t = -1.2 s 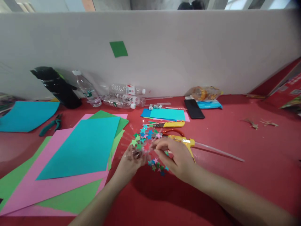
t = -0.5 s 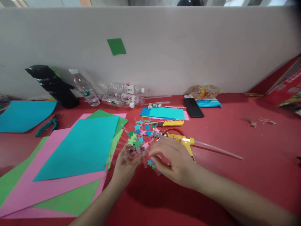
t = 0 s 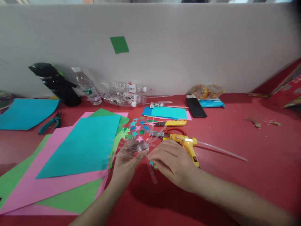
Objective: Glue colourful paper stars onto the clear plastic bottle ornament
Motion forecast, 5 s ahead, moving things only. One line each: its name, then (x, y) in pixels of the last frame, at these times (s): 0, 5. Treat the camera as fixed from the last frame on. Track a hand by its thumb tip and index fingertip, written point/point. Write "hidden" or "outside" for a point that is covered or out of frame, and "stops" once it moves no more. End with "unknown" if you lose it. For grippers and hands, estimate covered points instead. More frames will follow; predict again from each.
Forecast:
right hand: (153, 159)/(149, 162) (162, 149)/(160, 154)

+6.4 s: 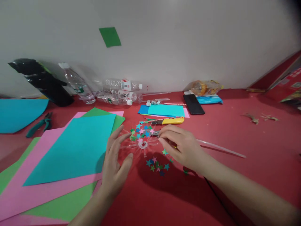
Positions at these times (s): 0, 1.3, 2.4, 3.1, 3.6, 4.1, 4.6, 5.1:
left hand: (130, 149)/(132, 135) (162, 170)/(162, 174) (161, 170)/(163, 174) (166, 169)/(164, 181) (167, 171)/(167, 173) (166, 169)/(164, 176) (166, 168)/(166, 174) (164, 174)/(164, 181)
right hand: (163, 139)/(162, 143) (172, 166)/(174, 165) (169, 161)/(170, 163) (170, 166)/(171, 171) (172, 168)/(173, 174) (172, 166)/(174, 172) (172, 167)/(170, 169) (170, 167)/(173, 170)

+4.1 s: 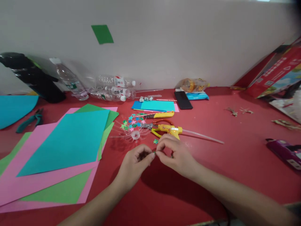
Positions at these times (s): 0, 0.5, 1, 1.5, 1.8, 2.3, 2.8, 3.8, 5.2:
green paper star: (155, 153) (154, 152) (153, 156) (138, 144) (136, 142) (136, 143) (136, 142) (136, 142) hidden
yellow hot glue gun: (172, 130) (172, 130) (172, 130) (169, 131) (185, 120) (174, 145) (174, 144) (175, 145) (172, 148)
left hand: (154, 154)/(153, 160) (154, 153)/(154, 159) (152, 157)/(152, 163) (136, 145)/(136, 150) (133, 144)/(133, 149) (134, 145)/(134, 153) (134, 146)/(134, 152) (133, 146)/(135, 152) (135, 149)/(138, 157)
right hand: (159, 150)/(160, 155) (159, 151)/(157, 152) (158, 152)/(160, 154) (171, 137)/(176, 138) (179, 133)/(174, 136) (168, 154)/(166, 156) (168, 153)/(167, 155) (168, 154)/(165, 152) (163, 156)/(162, 149)

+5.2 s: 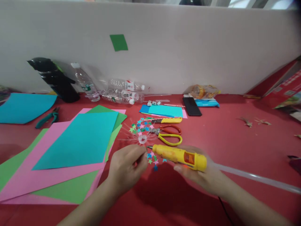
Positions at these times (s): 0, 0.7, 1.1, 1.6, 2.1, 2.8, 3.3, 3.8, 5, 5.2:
green paper star: hidden (158, 156) (156, 156) (160, 162) (154, 152) (147, 141) (147, 141) (147, 142) hidden hidden
yellow hot glue gun: (182, 157) (181, 132) (181, 134) stops
left hand: (143, 154)/(146, 163) (155, 157)/(154, 162) (153, 156)/(151, 160) (157, 163)/(157, 167) (143, 148)/(145, 147) (145, 148)/(145, 142) (145, 148)/(147, 143) (147, 146)/(148, 144) (145, 142)/(142, 150) (145, 142)/(141, 150)
right hand: (173, 165)/(170, 156) (179, 138)/(188, 146) (171, 155)/(169, 156) (169, 164)/(163, 166) (155, 137)/(156, 142) (150, 143)/(151, 146) stops

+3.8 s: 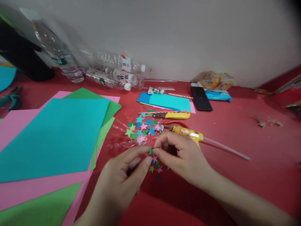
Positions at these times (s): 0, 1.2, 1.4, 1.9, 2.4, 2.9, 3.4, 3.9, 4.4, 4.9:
green paper star: (151, 151) hidden hidden hidden (146, 146) (148, 146) (149, 147) stops
left hand: (150, 157)/(151, 149) (147, 149)/(143, 158) (147, 149)/(141, 158) (146, 147)/(144, 154) (140, 149)/(142, 148) (112, 134)/(118, 133) (117, 137)/(123, 137) (117, 138)/(123, 138) (146, 158)/(154, 151) (126, 141)/(131, 122)
right hand: (154, 150)/(157, 154) (156, 150)/(157, 153) (156, 151)/(155, 154) (156, 153)/(155, 156) (158, 151)/(154, 151) (154, 152)/(150, 146) (155, 151)/(152, 154) (163, 147)/(156, 143) (163, 143)/(153, 137) (158, 163)/(152, 163)

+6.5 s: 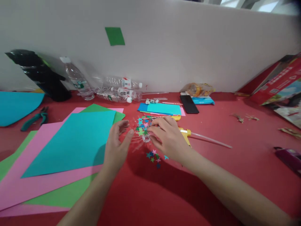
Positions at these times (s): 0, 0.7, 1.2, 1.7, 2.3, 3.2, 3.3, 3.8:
left hand: (132, 129)/(129, 122) (141, 140)/(143, 134) (129, 140)/(128, 136) unknown
right hand: (151, 134)/(149, 133) (159, 146)/(159, 150) (160, 144)/(161, 145) (161, 139)/(162, 141) (164, 141)/(165, 139) (164, 139)/(162, 138) (166, 139)/(164, 135) (172, 140)/(171, 136)

